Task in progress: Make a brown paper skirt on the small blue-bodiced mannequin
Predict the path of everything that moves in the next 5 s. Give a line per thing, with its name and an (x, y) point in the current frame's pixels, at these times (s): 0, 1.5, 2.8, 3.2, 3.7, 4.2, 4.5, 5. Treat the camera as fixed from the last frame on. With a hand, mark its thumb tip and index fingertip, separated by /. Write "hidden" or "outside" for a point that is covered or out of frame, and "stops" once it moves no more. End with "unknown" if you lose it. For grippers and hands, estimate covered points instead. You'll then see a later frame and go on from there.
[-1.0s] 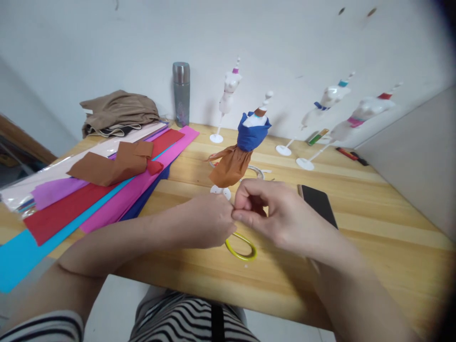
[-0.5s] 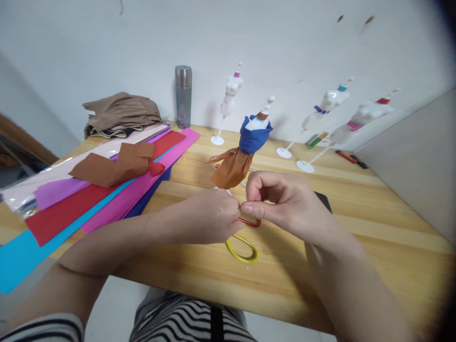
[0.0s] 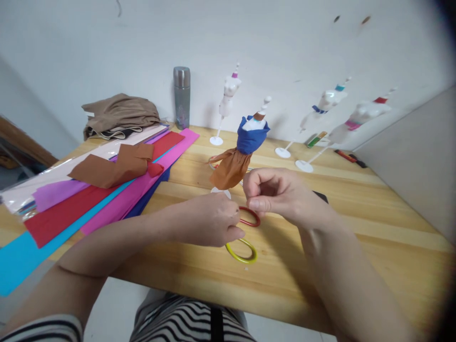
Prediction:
small mannequin with blue bodice and brown paper skirt: (242, 155) (260, 160) (236, 186) (242, 165) (243, 126) (238, 140) (245, 146) (253, 153)
scissors with red and yellow handles: (239, 234) (239, 234) (239, 234) (239, 234) (240, 228) (270, 211) (319, 183) (330, 184)
left hand: (236, 229)/(216, 236) (212, 162)/(200, 172) (208, 183)/(202, 185) (210, 171)/(204, 176) (228, 160)/(218, 161) (229, 175)/(223, 173) (238, 184)/(228, 182) (243, 188)/(233, 186)
right hand: (242, 208)/(258, 203) (302, 148)/(301, 150) (259, 181)/(266, 189) (285, 179)/(281, 195) (251, 235)/(234, 229) unknown

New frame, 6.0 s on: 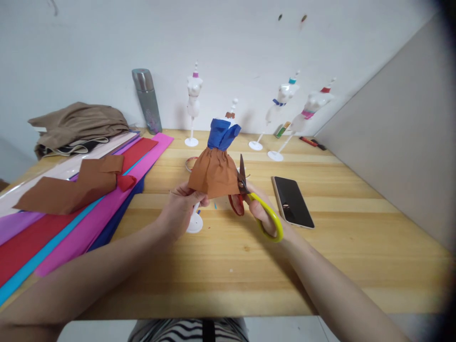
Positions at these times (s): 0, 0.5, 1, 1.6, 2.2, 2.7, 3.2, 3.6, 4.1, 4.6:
small mannequin with blue bodice and brown paper skirt: (217, 155) (215, 155) (214, 155) (214, 155) (213, 156) (213, 156) (213, 156) (215, 157) (217, 156) (191, 123)
scissors with red and yellow handles: (249, 196) (247, 196) (246, 196) (245, 197) (245, 195) (244, 194) (243, 197) (243, 198) (244, 199) (230, 214)
left hand: (212, 192)/(204, 193) (210, 193)/(204, 194) (213, 193)/(205, 194) (212, 192)/(205, 195) (212, 192)/(206, 194) (211, 193)/(205, 194) (212, 194)/(206, 195) (216, 197)/(207, 197) (213, 193)/(204, 197) (188, 158)/(183, 163)
right hand: (252, 203)/(224, 192) (249, 204)/(226, 197) (246, 204)/(232, 201) (241, 200)/(232, 198) (237, 194)/(234, 200) (231, 193)/(233, 201) (235, 202)/(230, 200) (239, 201)/(223, 196) (243, 199)/(222, 198) (217, 226)/(213, 214)

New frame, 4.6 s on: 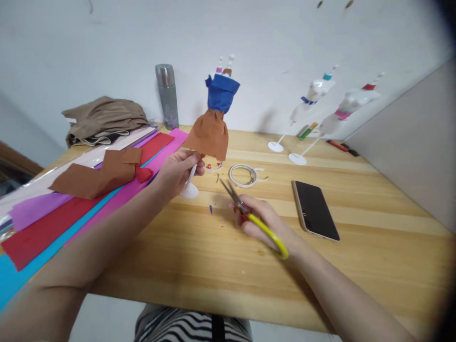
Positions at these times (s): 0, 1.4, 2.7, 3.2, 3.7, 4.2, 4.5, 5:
small mannequin with blue bodice and brown paper skirt: (214, 118) (246, 180) (242, 178) (241, 179) (239, 181) (236, 183) stops
scissors with red and yellow handles: (247, 215) (213, 242) stops
left hand: (208, 153)/(201, 159) (210, 193)/(206, 194) (217, 172)/(198, 182) (214, 162)/(205, 178) (217, 164)/(200, 181) (213, 163)/(198, 178) (220, 175)/(193, 180) (214, 170)/(192, 177)
right hand: (233, 225)/(227, 212) (313, 175)/(299, 177) (273, 176)/(276, 191) (272, 178)/(275, 191) (271, 180)/(274, 191) (268, 181)/(272, 190) (268, 181)/(273, 191) (266, 178)/(274, 191)

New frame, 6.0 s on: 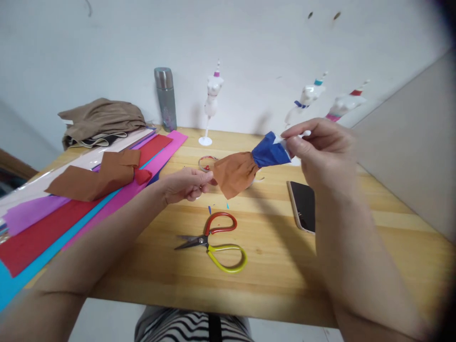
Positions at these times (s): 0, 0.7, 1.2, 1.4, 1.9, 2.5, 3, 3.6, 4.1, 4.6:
small mannequin with blue bodice and brown paper skirt: (249, 162) (247, 161) (249, 161) (249, 162) (250, 162) (255, 161) (260, 162) (251, 165) (247, 152) (250, 143)
left hand: (221, 179)/(207, 189) (226, 184)/(207, 189) (230, 187)/(211, 194) (227, 185)/(207, 193) (229, 185)/(206, 193) (223, 184)/(215, 190) (215, 159)/(212, 166) (257, 162)/(259, 159) (252, 152)/(250, 147) (258, 138)/(251, 131)
right hand: (280, 138)/(284, 139) (275, 127)/(281, 135) (285, 127)/(291, 134) (289, 128)/(293, 134) (288, 128)/(291, 137) (294, 125)/(299, 134) (299, 117)/(294, 128) (293, 123)/(278, 127) (309, 117)/(308, 118) (264, 146)/(264, 151)

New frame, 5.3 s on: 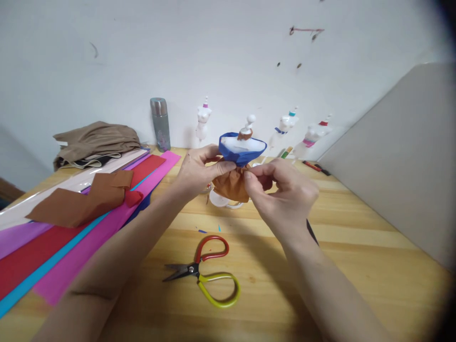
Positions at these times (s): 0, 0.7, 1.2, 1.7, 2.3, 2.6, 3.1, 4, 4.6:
right hand: (249, 172)/(250, 184) (244, 176)/(244, 180) (247, 171)/(246, 182) (246, 171)/(247, 180) (250, 171)/(247, 173) (249, 171)/(248, 178) (244, 171)/(248, 182) (251, 171)/(244, 175) (249, 171)/(239, 174)

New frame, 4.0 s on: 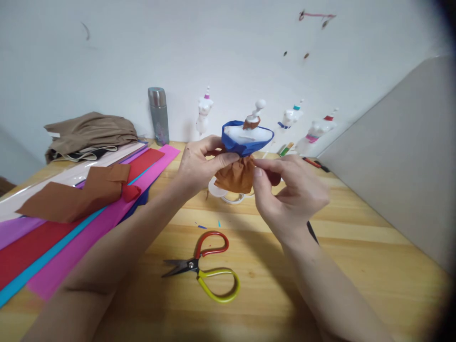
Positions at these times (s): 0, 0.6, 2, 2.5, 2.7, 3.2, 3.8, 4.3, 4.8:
small mannequin with blue bodice and brown paper skirt: (240, 159) (240, 161) (214, 136) (210, 134) (210, 134) (213, 138) (220, 143) (238, 162) (248, 176)
left hand: (247, 155)/(236, 151) (249, 156)/(238, 151) (216, 126)/(213, 130) (211, 124)/(208, 130) (211, 123)/(209, 129) (216, 127)/(210, 134) (226, 131)/(217, 142) (248, 157)/(237, 158) (258, 176)/(249, 145)
right hand: (256, 166)/(249, 169) (254, 166)/(243, 169) (258, 164)/(261, 185) (243, 162)/(245, 176) (235, 169)/(245, 183) (245, 165)/(250, 180) (256, 161)/(258, 172) (256, 167)/(257, 138) (255, 160)/(259, 149)

